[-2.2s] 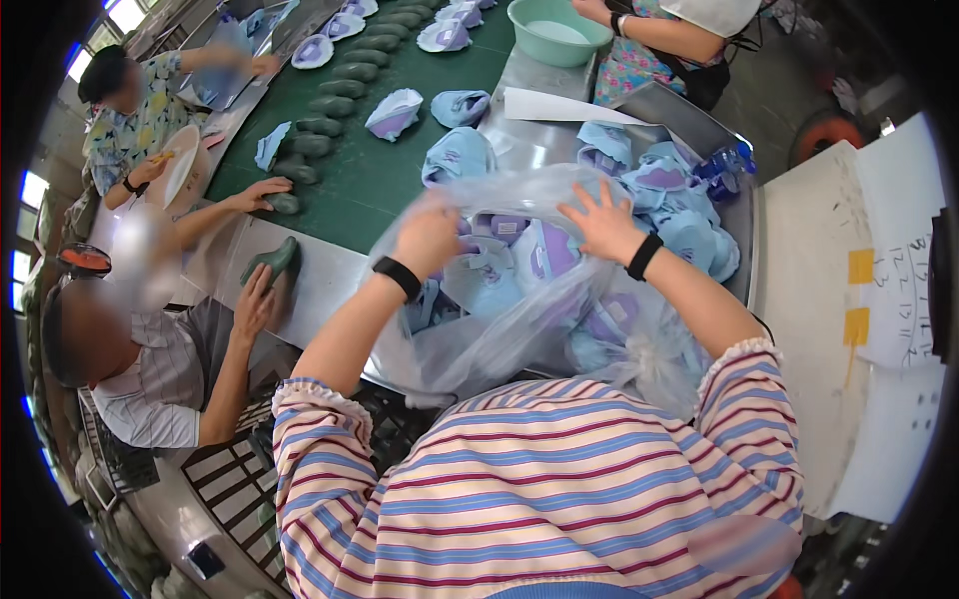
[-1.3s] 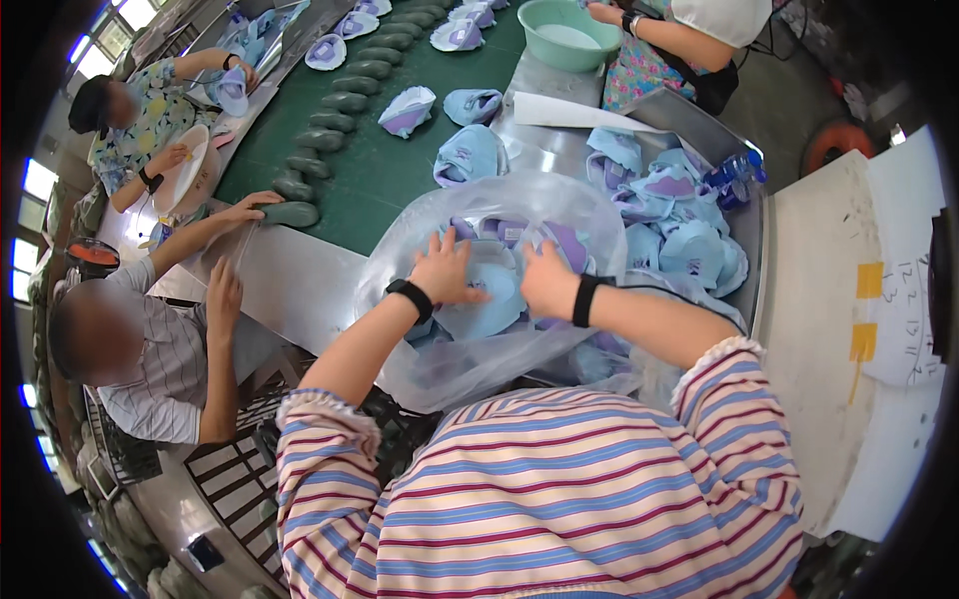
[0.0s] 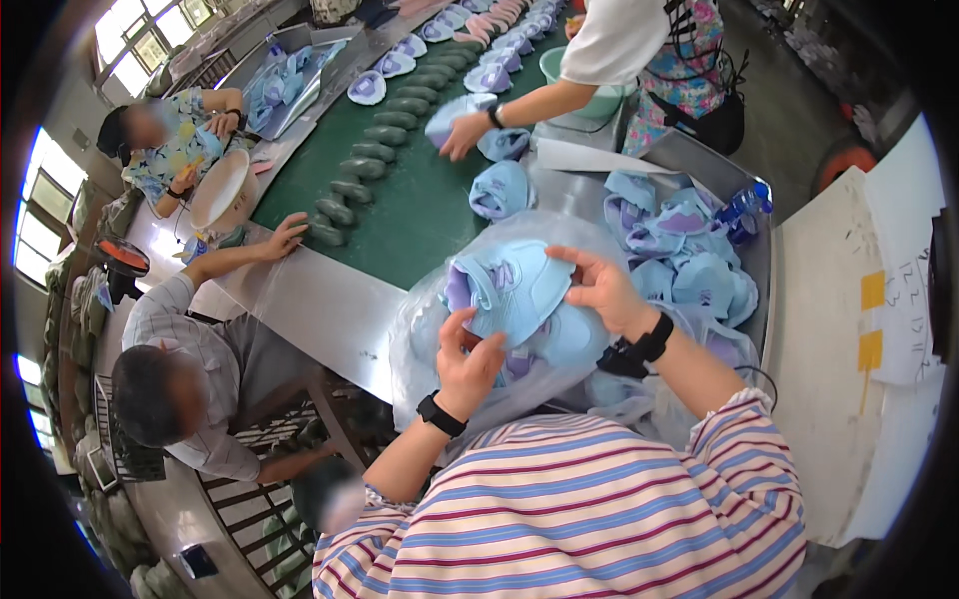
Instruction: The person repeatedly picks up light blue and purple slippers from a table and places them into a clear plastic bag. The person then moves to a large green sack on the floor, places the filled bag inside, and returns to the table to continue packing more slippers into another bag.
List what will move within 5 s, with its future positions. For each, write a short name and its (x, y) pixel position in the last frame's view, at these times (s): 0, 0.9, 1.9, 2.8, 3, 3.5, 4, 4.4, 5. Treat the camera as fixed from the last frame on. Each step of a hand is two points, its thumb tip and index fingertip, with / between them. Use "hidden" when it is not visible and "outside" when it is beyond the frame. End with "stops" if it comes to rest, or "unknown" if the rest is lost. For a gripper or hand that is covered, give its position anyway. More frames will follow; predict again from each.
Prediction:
light blue and purple shoe upper: (509, 292) (515, 297) (285, 158) (310, 133) (310, 133) (310, 133) hidden hidden hidden
light blue and purple shoe upper: (566, 332) hidden (555, 306) (572, 299) (597, 307) (569, 298) (542, 292) (526, 283) (661, 219)
light blue and purple shoe upper: hidden hidden hidden (498, 292) (484, 293) (527, 251) (459, 264) (484, 248) (482, 280)
left hand: (490, 343)/(497, 333) (487, 324)/(494, 283) (417, 215)/(419, 189) (535, 328)/(548, 309) (506, 308)/(509, 281) (511, 297)/(521, 278) (438, 286)/(464, 272) (493, 303)/(502, 277) (550, 264)/(541, 227)
right hand: (563, 302)/(544, 255) (553, 269)/(523, 248) (589, 320)/(574, 309) (555, 346)/(553, 319) (560, 333)/(550, 320) (617, 286)/(584, 248) (589, 274)/(571, 262) (562, 254)/(548, 239) (676, 215)/(672, 202)

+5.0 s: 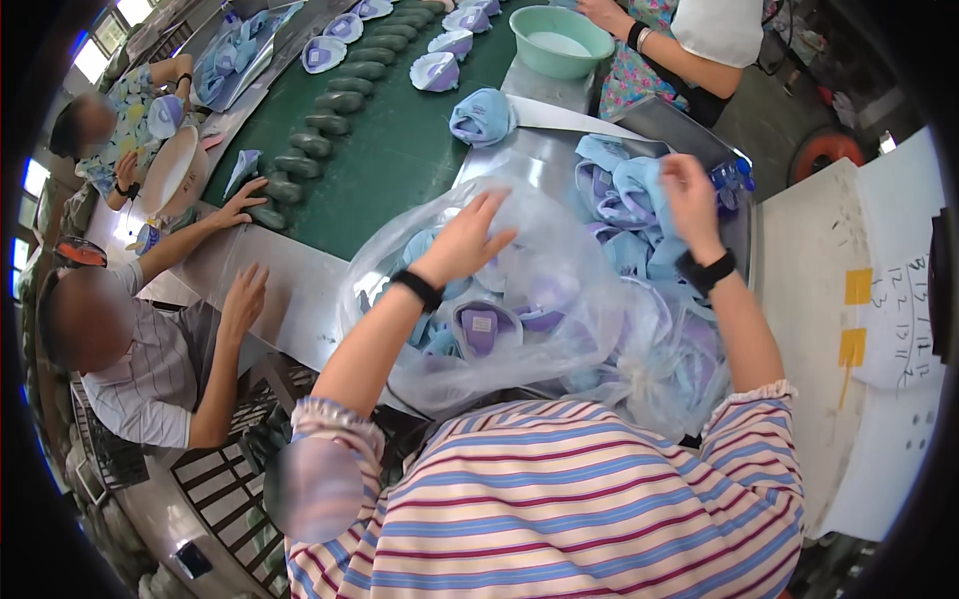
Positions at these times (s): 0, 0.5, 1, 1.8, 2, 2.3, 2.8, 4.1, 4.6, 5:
light blue and purple shoe upper: (442, 258) (474, 250) (476, 238) (463, 242) (448, 239) (421, 242) (232, 172) (213, 155) stops
light blue and purple shoe upper: hidden (512, 273) (520, 269) (594, 264) (551, 248) (511, 219) hidden (576, 247) stops
light blue and purple shoe upper: hidden hidden hidden hidden hidden hidden hidden (384, 294) (384, 323) (458, 301)
left hand: (519, 239)/(509, 196) (477, 278)/(486, 269) (473, 274)/(506, 243) (417, 239)/(429, 222) (418, 247)/(428, 233) (381, 241)/(394, 234) (230, 193)/(227, 192) (381, 324)/(348, 277) (371, 341)/(358, 304) (455, 329)/(437, 283)
right hand: (662, 189)/(658, 174) (528, 271)/(533, 267) (519, 299)/(521, 290) (654, 245)/(624, 222) (617, 227)/(591, 215) (580, 197)/(555, 191) (632, 208)/(631, 187) (477, 326)/(456, 298) (439, 293)/(424, 288) (494, 286)/(494, 268)

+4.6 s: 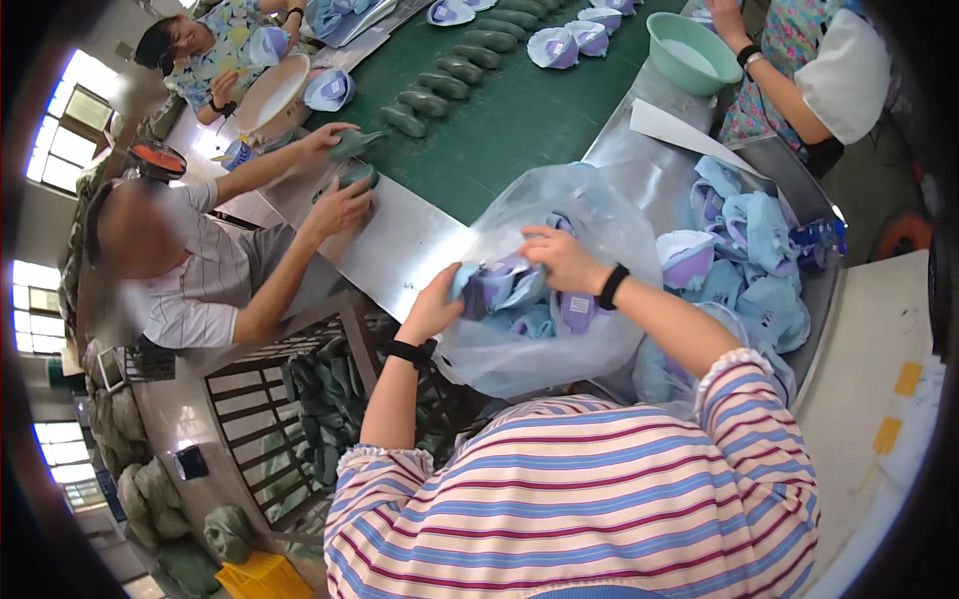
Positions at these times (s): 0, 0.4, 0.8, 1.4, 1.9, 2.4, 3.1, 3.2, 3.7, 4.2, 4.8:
light blue and purple shoe upper: (487, 288) (582, 285) (537, 238) (496, 214) (371, 197) (363, 102) stops
light blue and purple shoe upper: hidden (593, 304) (660, 287) (541, 277) (508, 294) (533, 261) (638, 239) (675, 240) (681, 245) (668, 230) hidden
light blue and purple shoe upper: hidden hidden hidden hidden hidden (541, 332) (529, 306) (532, 308) (534, 304) (566, 271) (613, 320)
light blue and purple shoe upper: hidden hidden hidden hidden hidden hidden (561, 279) (561, 279) (561, 279) (561, 279) (561, 310)
left hand: (462, 302)/(457, 263) (560, 311)/(551, 262) (483, 256)/(506, 238) (484, 239)/(477, 210) (351, 207)/(341, 203) (480, 207)/(497, 179) (518, 337)/(499, 288) (520, 337)/(499, 288) (491, 308)/(489, 284) (507, 272)/(497, 255) (538, 243)/(540, 251)
right hand: (543, 272)/(532, 264) (607, 279)/(614, 262) (676, 246)/(649, 227) (541, 198)/(548, 168) (502, 294)/(499, 271) (572, 253)/(573, 229) (672, 214)/(663, 185) (693, 210)/(681, 185) (708, 210)/(700, 207) (595, 279)/(597, 236) (648, 327)/(613, 260)

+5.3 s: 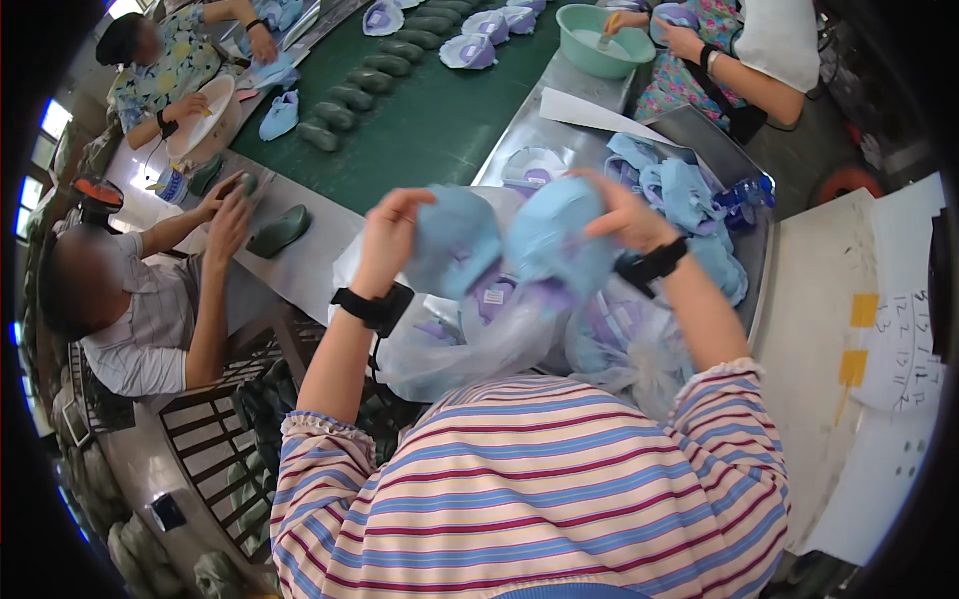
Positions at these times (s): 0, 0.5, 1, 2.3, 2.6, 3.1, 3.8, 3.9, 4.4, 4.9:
light blue and purple shoe upper: (562, 240) (538, 195) stops
light blue and purple shoe upper: (453, 240) (415, 257) (405, 294) (299, 82) stops
light blue and purple shoe upper: hidden (467, 237) (486, 255) hidden (249, 126) stops
light blue and purple shoe upper: (494, 302) (494, 302) (494, 302) (489, 323) (505, 248) (510, 324) (521, 293) (515, 271) (503, 274) (479, 279)
light blue and purple shoe upper: (435, 332) (435, 332) (435, 332) (435, 332) (427, 347) (440, 339) (412, 268) (432, 291) (469, 296) hidden
left hand: (413, 205)/(427, 202) (380, 229)/(398, 227) (399, 265)/(408, 265) (383, 167)/(392, 155) (443, 388)/(445, 364) (426, 355)/(425, 333) (406, 309)/(386, 281) (420, 318)/(401, 288) (484, 339)/(469, 300) (454, 274)/(446, 240)
right hand: (591, 235)/(569, 178) (478, 262)/(472, 254) (508, 249)/(496, 238) (503, 314)/(506, 294) (538, 257)/(534, 232) (547, 324)/(538, 320) (551, 320)/(560, 303) (548, 319)/(558, 301) (530, 275)/(542, 232) (517, 264)/(508, 226)

